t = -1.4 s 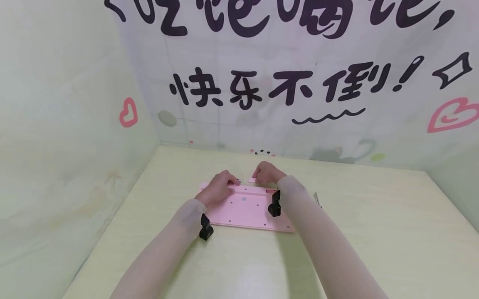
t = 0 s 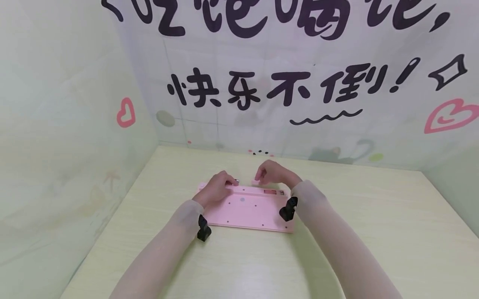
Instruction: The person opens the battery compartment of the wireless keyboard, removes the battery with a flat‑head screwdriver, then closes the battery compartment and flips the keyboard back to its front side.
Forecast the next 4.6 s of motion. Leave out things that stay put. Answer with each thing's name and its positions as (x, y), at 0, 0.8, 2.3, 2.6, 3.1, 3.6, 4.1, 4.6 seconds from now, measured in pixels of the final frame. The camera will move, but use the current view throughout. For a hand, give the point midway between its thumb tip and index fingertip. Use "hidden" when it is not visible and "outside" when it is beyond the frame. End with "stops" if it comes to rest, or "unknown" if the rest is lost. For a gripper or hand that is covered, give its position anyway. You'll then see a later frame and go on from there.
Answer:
small pink battery cover: (257, 182) (270, 188) (275, 192) stops
right hand: (259, 183) (274, 188) stops

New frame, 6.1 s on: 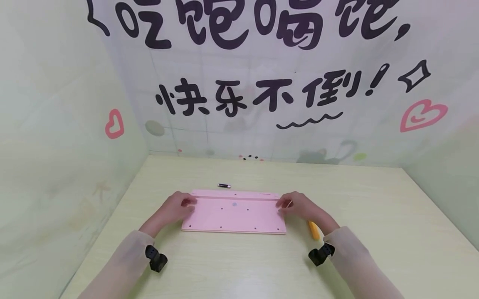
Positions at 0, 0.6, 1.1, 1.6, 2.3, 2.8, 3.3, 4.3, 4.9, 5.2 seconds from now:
pink wireless keyboard: (235, 212) (235, 212) (235, 212) (234, 212) (234, 212) (232, 209) (232, 207) (230, 198) (228, 195) (227, 193)
left hand: (194, 206) (192, 210) (191, 211) (191, 210) (190, 209) (189, 204) (187, 201) (189, 190) (185, 181) (186, 177)

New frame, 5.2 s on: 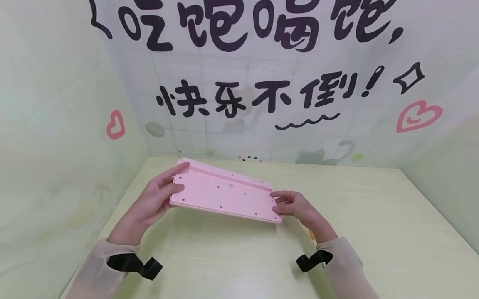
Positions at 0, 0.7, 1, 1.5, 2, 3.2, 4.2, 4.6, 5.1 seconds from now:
pink wireless keyboard: (226, 192) (224, 184) (224, 182) (222, 177) (221, 172) (243, 168) (255, 173) (259, 172) (263, 166)
left hand: (186, 176) (187, 166) (189, 162) (194, 159) (203, 150) (247, 123) (262, 128) (263, 139) (248, 158)
right hand: (273, 203) (264, 205) (253, 207) (239, 205) (240, 197) (248, 186) (257, 186) (262, 183) (264, 178)

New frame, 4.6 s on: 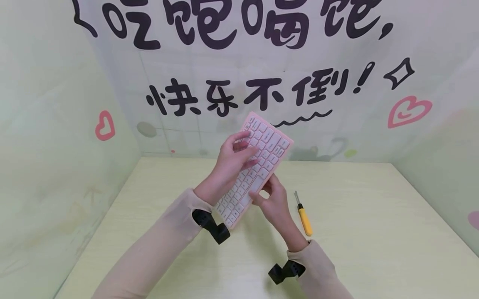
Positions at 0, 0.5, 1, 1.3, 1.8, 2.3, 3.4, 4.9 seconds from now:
pink wireless keyboard: (251, 171) (255, 165) (260, 161) (260, 157) (261, 154) (257, 160) (239, 179) (234, 215)
left hand: (255, 138) (240, 157) (222, 175) (214, 185) (212, 187) (206, 189) (186, 187) (190, 210)
right hand: (254, 182) (256, 177) (260, 173) (263, 170) (263, 167) (275, 164) (292, 165) (280, 212)

